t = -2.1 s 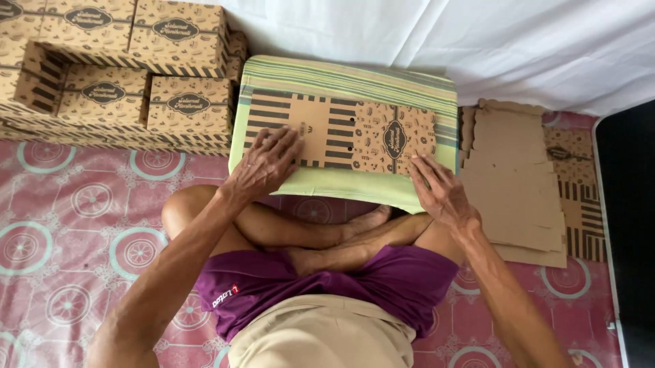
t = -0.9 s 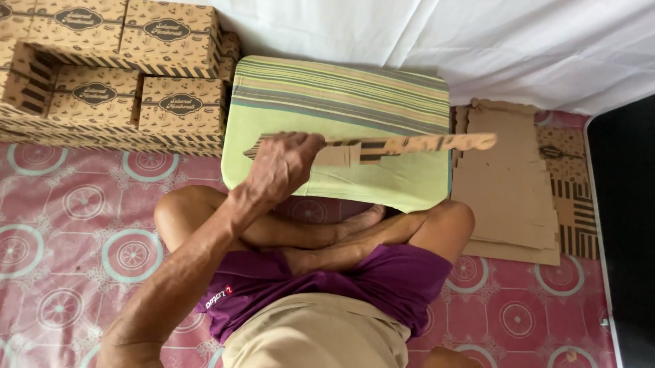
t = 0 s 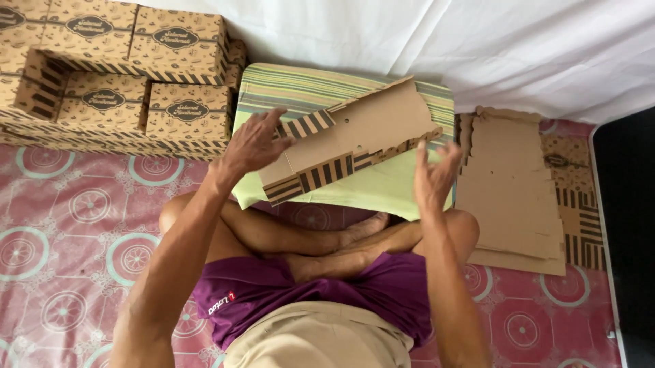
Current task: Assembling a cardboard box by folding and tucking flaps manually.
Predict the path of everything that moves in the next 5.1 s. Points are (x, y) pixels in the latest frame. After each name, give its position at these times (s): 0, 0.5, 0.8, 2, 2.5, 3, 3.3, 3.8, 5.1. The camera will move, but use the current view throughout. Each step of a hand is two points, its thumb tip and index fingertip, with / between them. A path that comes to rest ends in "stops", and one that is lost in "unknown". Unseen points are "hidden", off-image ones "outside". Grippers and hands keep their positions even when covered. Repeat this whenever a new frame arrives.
printed brown cardboard box: (347, 140) (345, 137) (343, 139) (334, 132) stops
left hand: (290, 140)/(285, 112) (279, 161)/(275, 138) (279, 160)/(274, 140) (306, 145)/(285, 128) (291, 130)/(282, 122) (271, 135)/(260, 125) (268, 134)/(257, 124) (277, 112)/(296, 83) (271, 140)/(260, 130)
right hand: (420, 145)/(444, 142) (423, 126)/(436, 122) (420, 123)/(430, 120) (345, 157)/(361, 140) (359, 170)/(372, 152) (358, 170)/(370, 154) (361, 170)/(363, 161) (359, 171)/(360, 167) (385, 110)/(407, 117)

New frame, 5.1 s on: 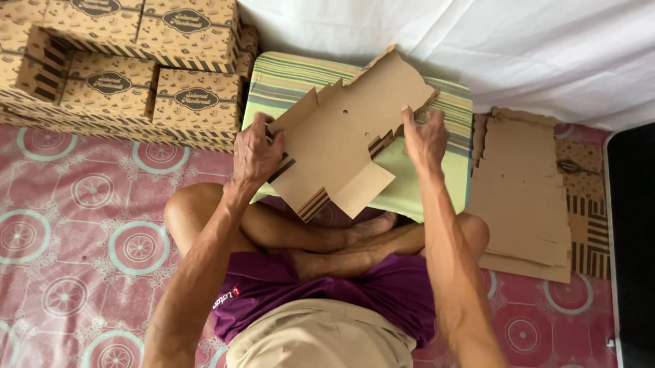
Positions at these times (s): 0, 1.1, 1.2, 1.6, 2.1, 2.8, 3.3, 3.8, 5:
printed brown cardboard box: (349, 131) (344, 99) (344, 99) (345, 100) (345, 99) (347, 91) (347, 91) (346, 92) (338, 105)
left hand: (282, 135)/(271, 123) (292, 142)/(288, 137) (292, 143)/(287, 135) (294, 161)/(278, 142) (305, 169)/(287, 150) (302, 125)/(294, 138) (301, 126)/(294, 141) (304, 125)/(295, 140) (331, 162)/(322, 172)
right hand: (402, 109)/(423, 117) (375, 121)/(382, 114) (358, 156)/(364, 148) (366, 200)/(383, 182) (386, 169)/(395, 165) (396, 140)/(407, 137) (396, 134)/(421, 130) (379, 137)/(381, 138) (404, 142)/(410, 131)

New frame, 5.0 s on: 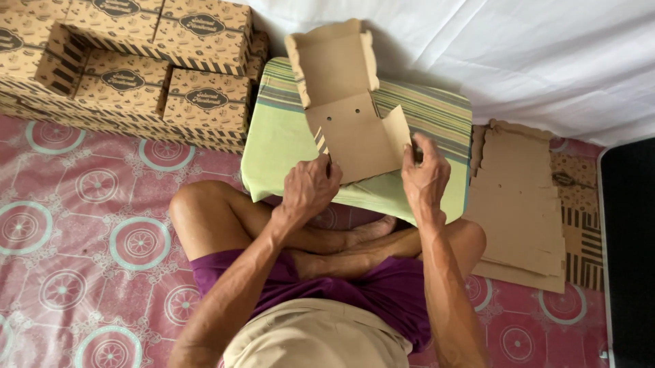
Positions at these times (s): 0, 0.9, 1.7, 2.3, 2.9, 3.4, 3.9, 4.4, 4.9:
left hand: (334, 166)/(324, 175) (326, 143)/(320, 168) (314, 182)/(305, 174) (321, 179)/(310, 174) (321, 179)/(315, 178) (323, 176)/(324, 186) (331, 174)/(331, 183) (336, 164)/(330, 181) (329, 169)/(328, 167)
right hand: (405, 149)/(411, 138) (334, 184)/(337, 183) (337, 182)/(340, 184) (336, 182)/(339, 184) (338, 182)/(340, 181) (338, 182)/(340, 180) (339, 182)/(340, 181) (330, 192)/(337, 180) (327, 184)/(336, 184)

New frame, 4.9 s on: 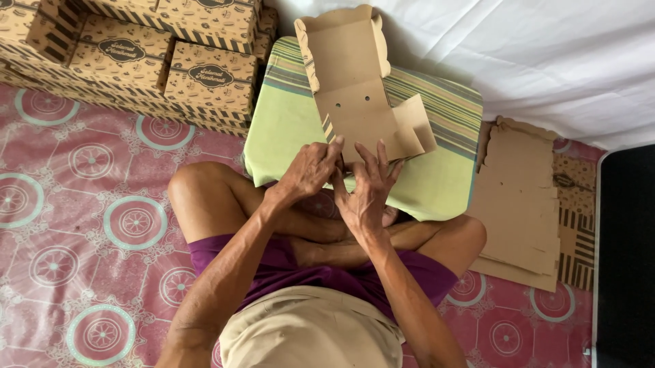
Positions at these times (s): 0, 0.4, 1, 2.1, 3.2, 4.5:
printed brown cardboard box: (353, 101) (353, 100) (357, 104) (370, 105) stops
left hand: (339, 156)/(337, 153) (311, 115)/(309, 133) (314, 77)/(303, 88) (338, 114)/(333, 119) (328, 127)/(323, 132) (341, 141)/(328, 141)
right hand: (334, 171)/(344, 171) (337, 165)/(342, 176) (350, 175)/(354, 183) (354, 170)/(361, 178) (342, 139)/(342, 140) (349, 133)/(349, 132)

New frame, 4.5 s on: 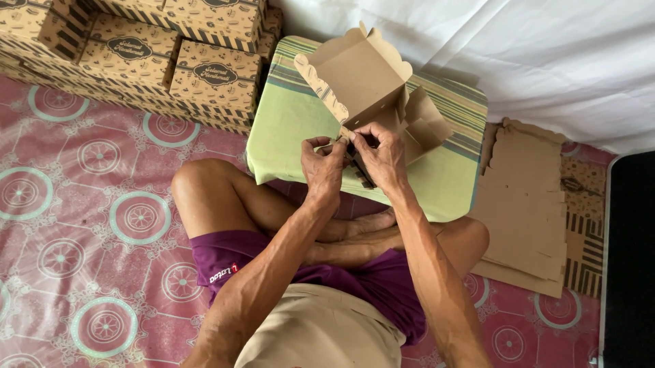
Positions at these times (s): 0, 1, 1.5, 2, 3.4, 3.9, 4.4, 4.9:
left hand: (343, 141)/(330, 141) (344, 139)/(335, 141) (322, 130)/(335, 131) (337, 142)/(337, 130) (332, 146)/(340, 132) (333, 148)/(339, 133) (333, 149)/(340, 135) (339, 159)/(333, 145)
right hand: (350, 133)/(351, 133) (347, 132)/(344, 132) (348, 132)/(345, 136) (353, 143)/(351, 145) (342, 145)/(347, 149) (342, 144)/(348, 150) (380, 127)/(392, 113) (452, 122)/(449, 123)

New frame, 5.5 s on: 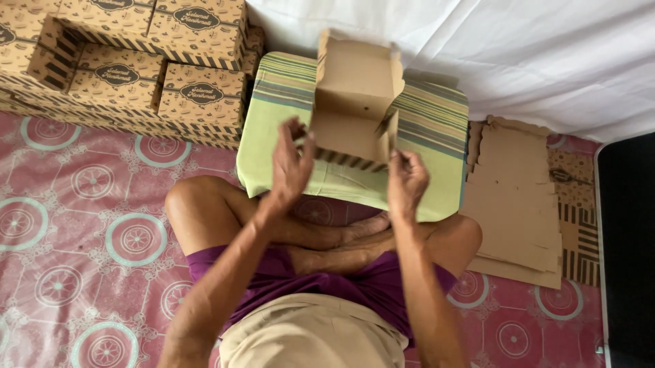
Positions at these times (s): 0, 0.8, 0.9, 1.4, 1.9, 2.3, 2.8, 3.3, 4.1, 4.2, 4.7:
left hand: (314, 133)/(301, 118) (368, 163)/(361, 159) (366, 162)/(362, 156) (364, 160)/(359, 160) (364, 160)/(361, 159) (365, 160)/(360, 160) (364, 161)/(358, 161) (358, 157)/(351, 163) (364, 160)/(359, 161) stops
right hand: (393, 155)/(392, 154) (376, 167)/(374, 167) (376, 167)/(374, 167) (373, 168)/(369, 169) (370, 165)/(367, 166) (368, 165)/(366, 167) (367, 165)/(366, 166) (368, 165)/(367, 167) (374, 167)/(369, 168) (375, 167)/(369, 166) (366, 159)/(373, 172)

